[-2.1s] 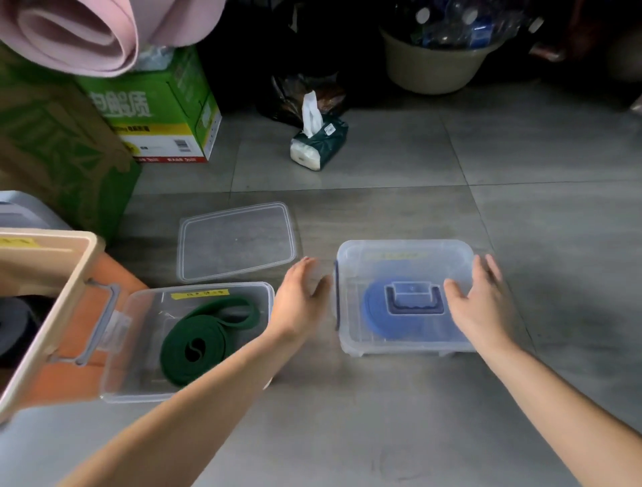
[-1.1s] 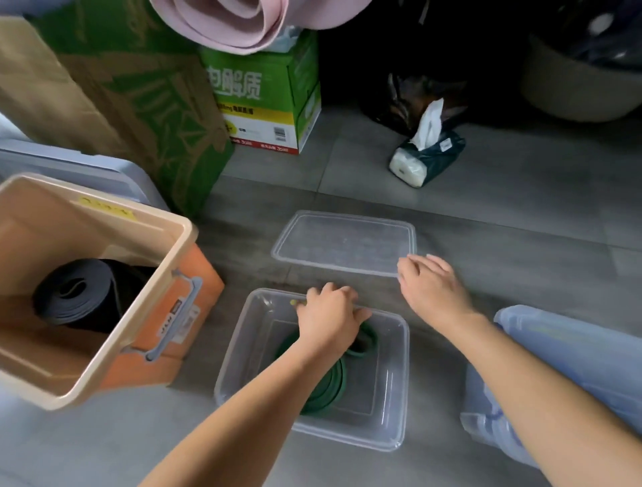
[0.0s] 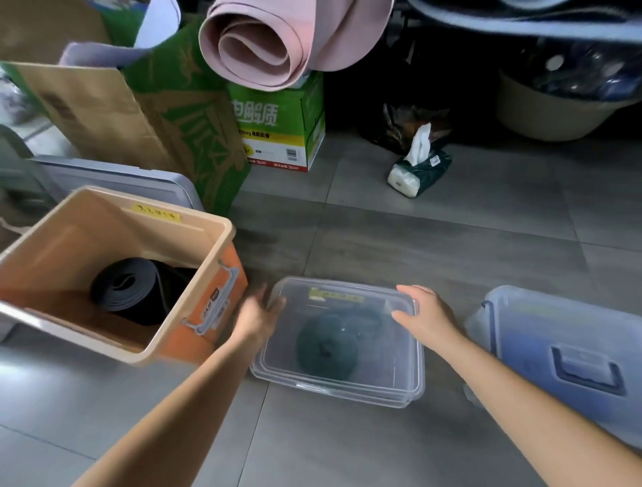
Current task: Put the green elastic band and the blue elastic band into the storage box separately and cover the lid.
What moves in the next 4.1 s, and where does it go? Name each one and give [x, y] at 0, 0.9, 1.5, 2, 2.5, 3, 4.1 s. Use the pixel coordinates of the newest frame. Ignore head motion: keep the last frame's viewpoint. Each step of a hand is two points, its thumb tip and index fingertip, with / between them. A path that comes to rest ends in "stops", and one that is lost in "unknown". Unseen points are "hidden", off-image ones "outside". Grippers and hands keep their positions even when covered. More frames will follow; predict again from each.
clear plastic lid: [341, 336] [338, 340] [341, 335] [348, 328] [337, 324] stops
blue-gray lid with handle: [120, 183] [120, 183] [120, 183] [120, 183] [120, 183] [120, 183] [145, 179]
left hand: [284, 295]/[268, 284] [276, 307]/[272, 310] [265, 327]/[270, 352] [313, 309]/[289, 277] [299, 336]/[282, 328] [74, 223]/[67, 225] outside
right hand: [395, 314]/[397, 287] [406, 314]/[409, 332] [407, 342]/[419, 365] [379, 314]/[407, 281] [374, 312]/[410, 280] [234, 212]/[263, 204] [207, 162]/[230, 168]

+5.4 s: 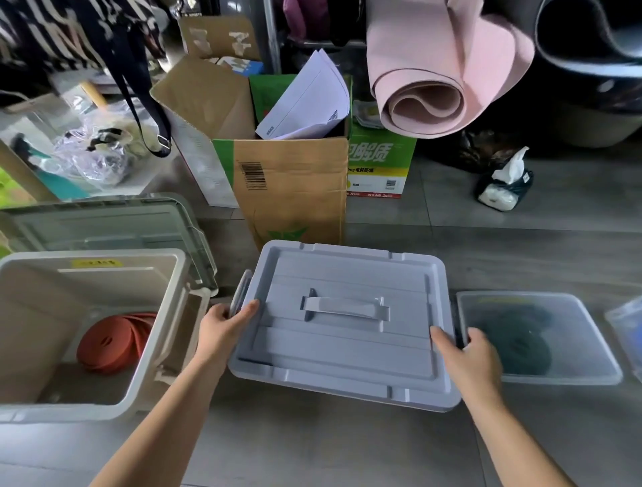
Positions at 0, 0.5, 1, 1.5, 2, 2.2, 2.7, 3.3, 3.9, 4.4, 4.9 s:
blue-gray lid with handle: [346, 319] [345, 313] [348, 287] stops
gray-green lid with white handle: [110, 229] [110, 229] [110, 229] [110, 229] [117, 228] [106, 228] [24, 274] [71, 343] [97, 319] [110, 311] [130, 296]
left hand: [261, 303]/[249, 317] [257, 304]/[249, 316] [198, 366]/[179, 343] [34, 293]/[25, 282] [11, 209]/outside outside/[15, 221] outside outside outside outside [14, 302]/outside
right hand: [433, 330]/[449, 343] [440, 315]/[454, 324] [270, 359]/[275, 338] [168, 269]/[185, 246] [164, 208]/[199, 184] [149, 206]/[177, 197] [108, 263]/[135, 248] [146, 369]/[185, 345] [155, 322]/[220, 322] [187, 301]/[230, 287] [208, 287]/[228, 290]

